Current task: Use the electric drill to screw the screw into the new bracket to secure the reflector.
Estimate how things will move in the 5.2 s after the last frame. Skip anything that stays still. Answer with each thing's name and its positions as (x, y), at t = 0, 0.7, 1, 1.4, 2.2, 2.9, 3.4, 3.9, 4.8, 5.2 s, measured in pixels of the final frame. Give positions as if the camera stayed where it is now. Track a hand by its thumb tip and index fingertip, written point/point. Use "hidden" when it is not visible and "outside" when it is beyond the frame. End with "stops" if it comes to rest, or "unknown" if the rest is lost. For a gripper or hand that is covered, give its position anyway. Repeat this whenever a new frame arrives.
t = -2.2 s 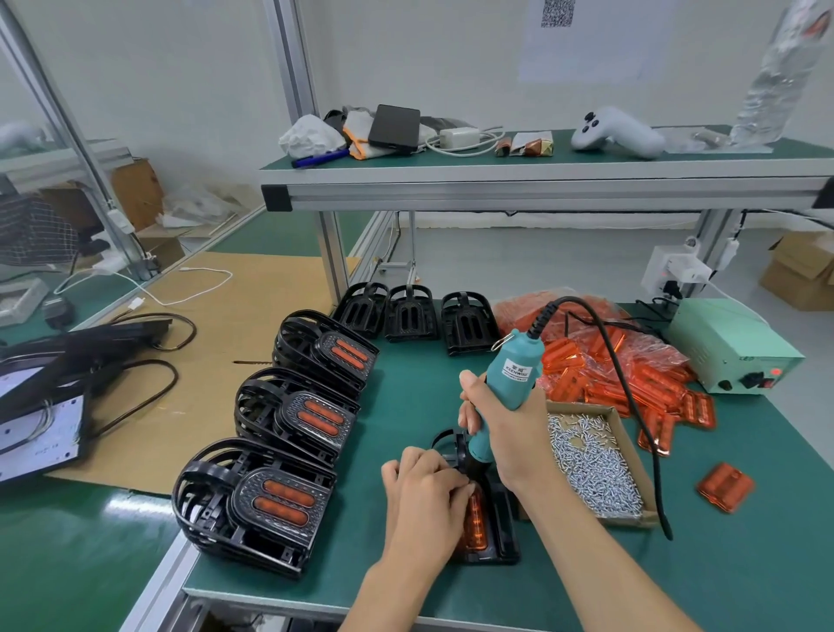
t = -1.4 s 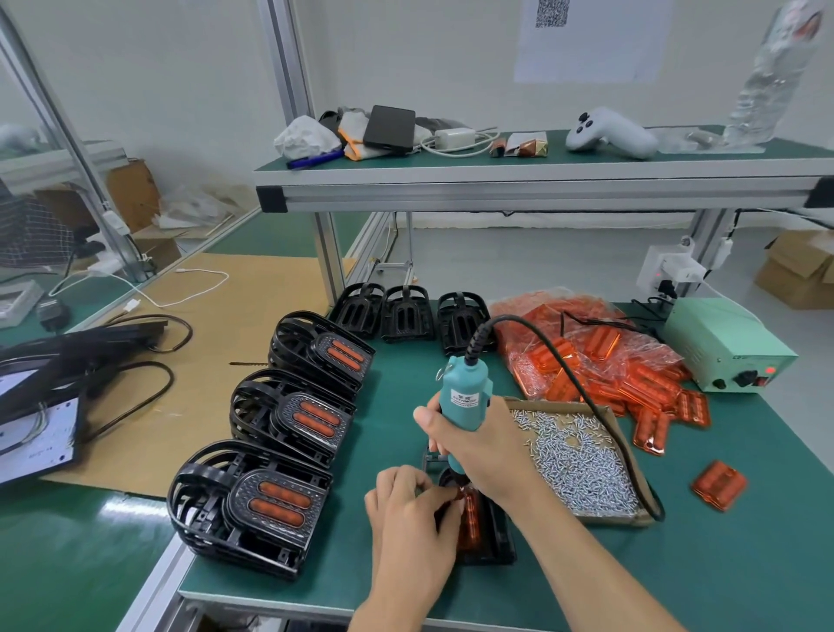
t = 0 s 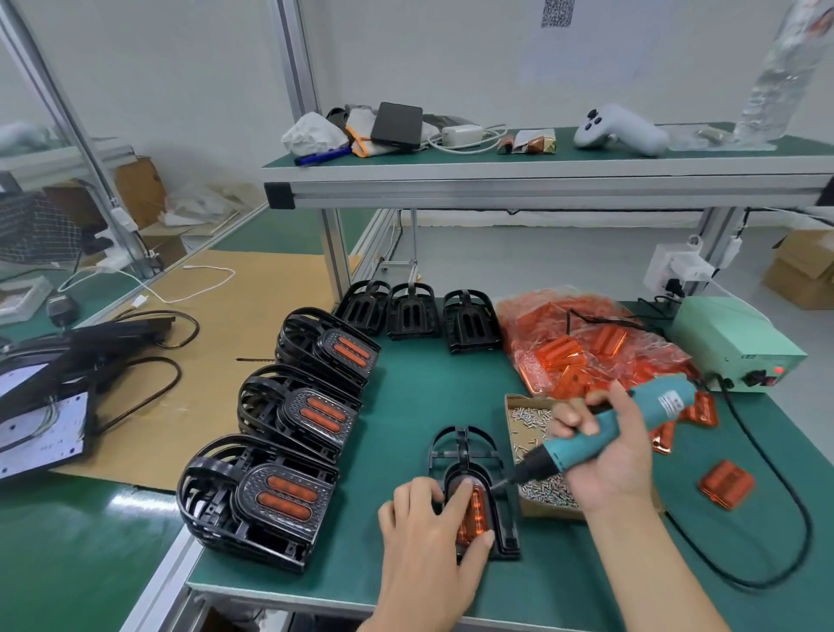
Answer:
teal electric screwdriver: (602, 433) (630, 468) (632, 467) (633, 466) (629, 465) (626, 462) (623, 459) (611, 458) (572, 435) (543, 432)
small silver screw: hidden hidden hidden hidden (535, 515) (522, 512) (515, 509) (510, 512) (472, 517) (468, 525)
left hand: (495, 544)/(475, 490) (535, 464)/(541, 462) (526, 478)/(529, 460) (553, 462)/(545, 458) (530, 507)/(533, 514) (519, 509)/(517, 520) (511, 506)/(508, 521) (508, 509)/(503, 522) (465, 529)/(463, 522) (474, 548)/(464, 539)
right hand: (601, 384)/(592, 405) (635, 416)/(626, 439) (632, 417)/(623, 439) (629, 417)/(622, 439) (634, 414)/(623, 436) (634, 412)/(619, 432) (630, 411)/(616, 431) (620, 409)/(604, 430) (530, 407)/(533, 425) (492, 415)/(508, 437)

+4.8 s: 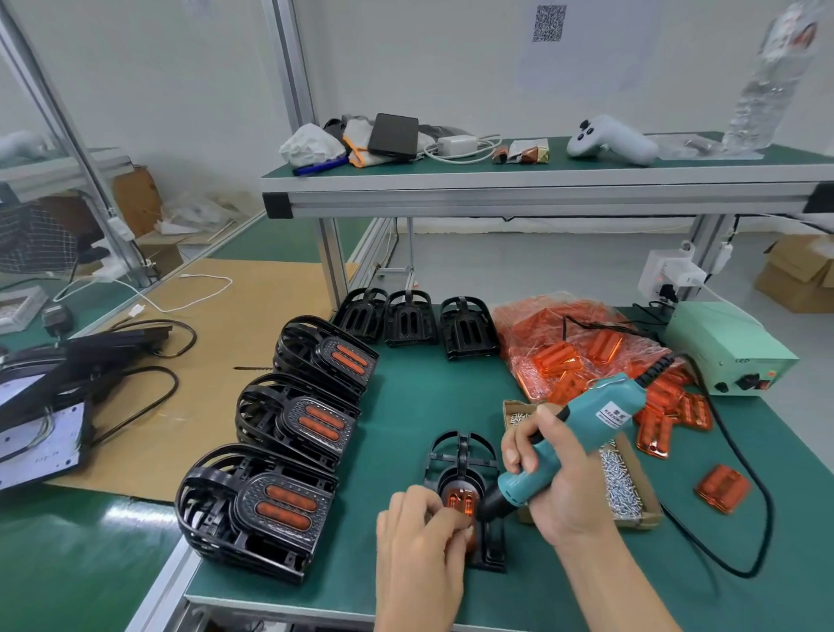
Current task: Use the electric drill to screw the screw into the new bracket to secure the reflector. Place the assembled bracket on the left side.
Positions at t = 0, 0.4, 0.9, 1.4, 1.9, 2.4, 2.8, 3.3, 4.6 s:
teal electric screwdriver: (569, 440) (541, 438) (501, 433) (471, 442) (467, 446) (472, 445) (477, 442) (626, 454) (634, 472)
black bracket with reflector: (464, 500) (462, 501) (460, 503) (461, 510) (461, 511) (461, 510) (463, 515) (469, 505) (435, 480)
left hand: (465, 536)/(462, 529) (474, 555)/(464, 546) (472, 557)/(462, 545) (463, 570)/(458, 544) (462, 567)/(457, 545) (462, 571)/(458, 548) (460, 569)/(460, 548) (471, 569)/(464, 546) (409, 449)/(386, 462)
right hand: (528, 413)/(531, 431) (490, 422)/(507, 443) (452, 424)/(472, 450) (422, 445)/(448, 469) (416, 448)/(447, 474) (422, 448)/(450, 469) (433, 438)/(427, 447) (633, 403)/(618, 424) (623, 414)/(605, 435)

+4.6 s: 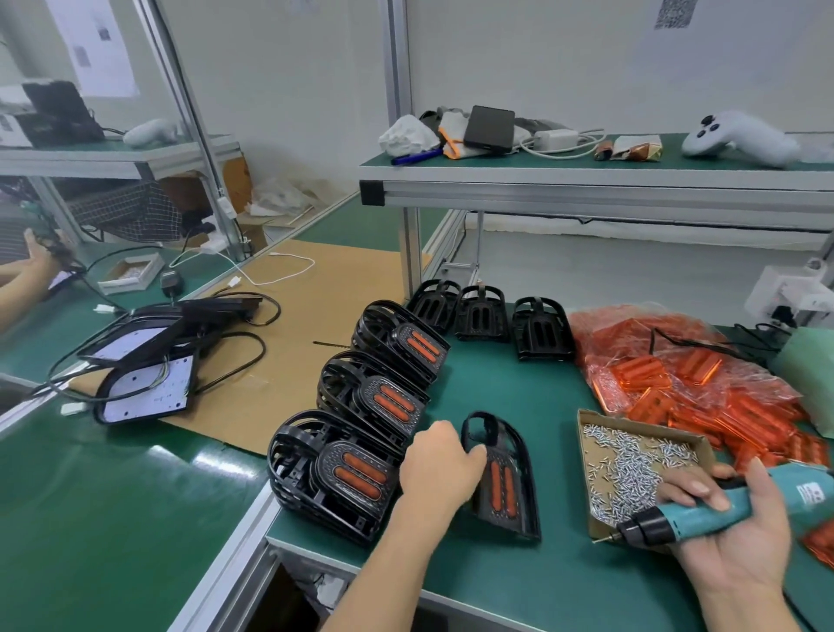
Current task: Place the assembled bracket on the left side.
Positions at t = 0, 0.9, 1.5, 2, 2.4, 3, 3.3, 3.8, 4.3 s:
black bracket with reflector: (498, 477) (382, 380) (380, 383) (381, 388) (390, 393) (377, 385) stops
black plastic bracket: (541, 327) (541, 327) (541, 327) (541, 327) (541, 327) (541, 327) (542, 318) (545, 323) (527, 409)
left hand: (477, 442)/(453, 451) (371, 378)/(335, 322) (377, 402)/(334, 367) (372, 408)/(347, 366) (403, 387)/(380, 357) (550, 373)/(555, 339) (548, 373)/(561, 343) (556, 354)/(559, 336) (526, 434)/(509, 407)
right hand: (722, 441)/(698, 460) (718, 440)/(697, 460) (723, 446)/(705, 466) (735, 453)/(714, 472) (727, 447)/(708, 468) (733, 453)/(711, 474) (711, 434)/(668, 426) (731, 439)/(704, 461) (728, 451)/(710, 475)

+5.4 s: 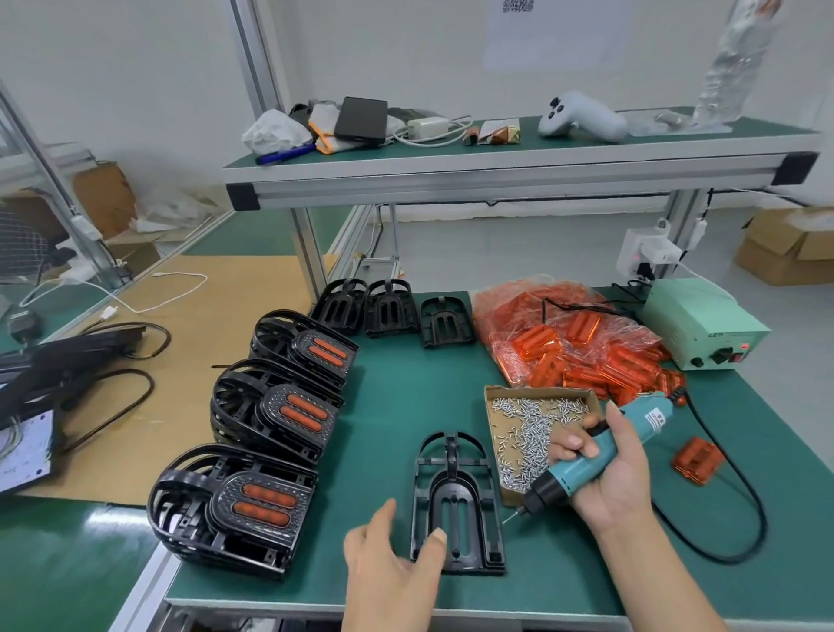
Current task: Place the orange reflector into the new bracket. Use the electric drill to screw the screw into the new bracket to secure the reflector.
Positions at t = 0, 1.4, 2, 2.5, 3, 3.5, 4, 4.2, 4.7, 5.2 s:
orange reflector: hidden (486, 354) (457, 506) (468, 516) (452, 540) (451, 533) (452, 532) (451, 531) (452, 523) (452, 523)
left hand: (438, 530)/(399, 492) (493, 366)/(500, 342) (449, 511)/(463, 507) (464, 520)/(466, 522) (465, 559)/(465, 496) (465, 550)/(464, 490) (467, 545)/(465, 496) (465, 545)/(464, 498) (470, 491)/(465, 468) (511, 461)/(512, 442)

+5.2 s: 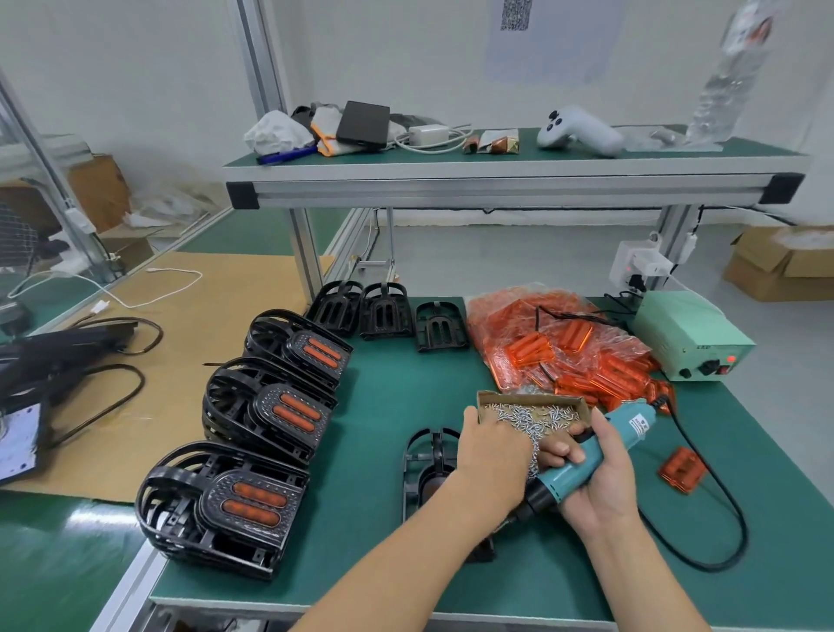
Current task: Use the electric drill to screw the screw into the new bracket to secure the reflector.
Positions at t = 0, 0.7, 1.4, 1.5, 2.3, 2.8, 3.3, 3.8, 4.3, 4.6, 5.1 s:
teal electric screwdriver: (586, 459) (586, 459) (586, 451) (584, 445) (549, 420) (545, 413) (548, 409) (544, 401) (495, 392) (486, 393) (451, 404)
black plastic bracket: (433, 485) (433, 485) (433, 485) (433, 485) (433, 485) (433, 485) (433, 485) (433, 485) (449, 499) stops
small silver screw: hidden hidden (464, 490) (461, 492) (436, 476) (433, 475) (443, 475) (445, 476) hidden hidden hidden
left hand: (502, 466)/(503, 447) (510, 460)/(509, 463) (459, 500)/(465, 490) (457, 500)/(461, 486) (427, 469)/(438, 488) (423, 463)/(432, 494) (436, 479)/(435, 482) (440, 480)/(440, 482) (448, 485)/(443, 484) (449, 481)/(442, 482) (440, 497)/(436, 485)
right hand: (584, 407)/(579, 433) (584, 408)/(576, 433) (588, 400)/(578, 423) (590, 395)/(579, 417) (553, 370)/(539, 393) (541, 365)/(527, 390) (539, 358)/(531, 386) (517, 362)/(516, 388) (453, 374)/(462, 397) (442, 376)/(453, 402) (406, 397)/(427, 427)

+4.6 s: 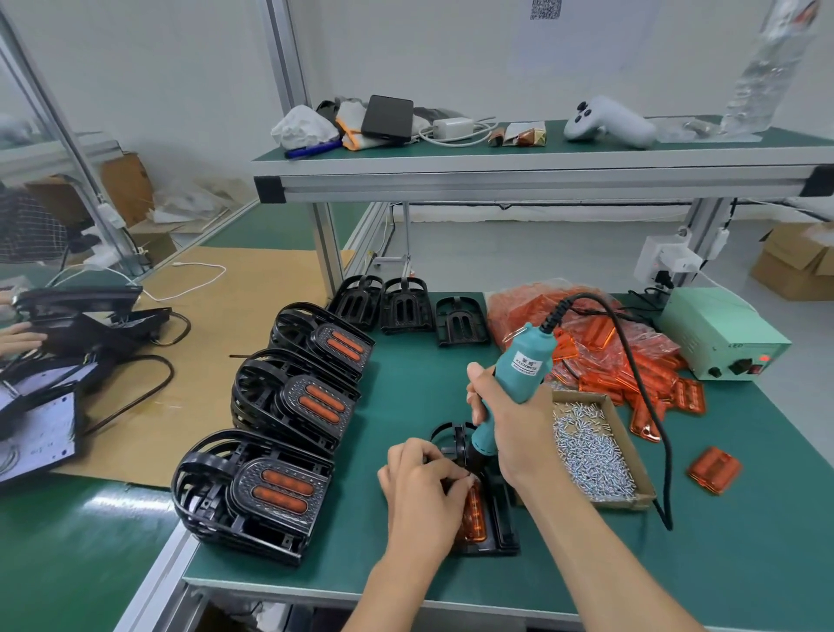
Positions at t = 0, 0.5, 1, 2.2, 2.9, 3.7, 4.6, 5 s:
teal electric screwdriver: (513, 387) (478, 397) (482, 400) (618, 429) (630, 464) (626, 464) (624, 445) (612, 443)
left hand: (472, 475)/(465, 475) (463, 490)/(459, 479) (486, 556)/(475, 528) (494, 505)/(495, 504) (526, 476)/(525, 457) (528, 457)/(548, 453) (495, 499)/(501, 517) (483, 495)/(488, 515)
right hand: (469, 369)/(479, 395) (433, 390)/(454, 419) (437, 392)/(456, 421) (619, 384)/(607, 402) (651, 414)/(637, 432) (643, 417)/(630, 434) (641, 395)/(623, 413) (628, 394)/(609, 412)

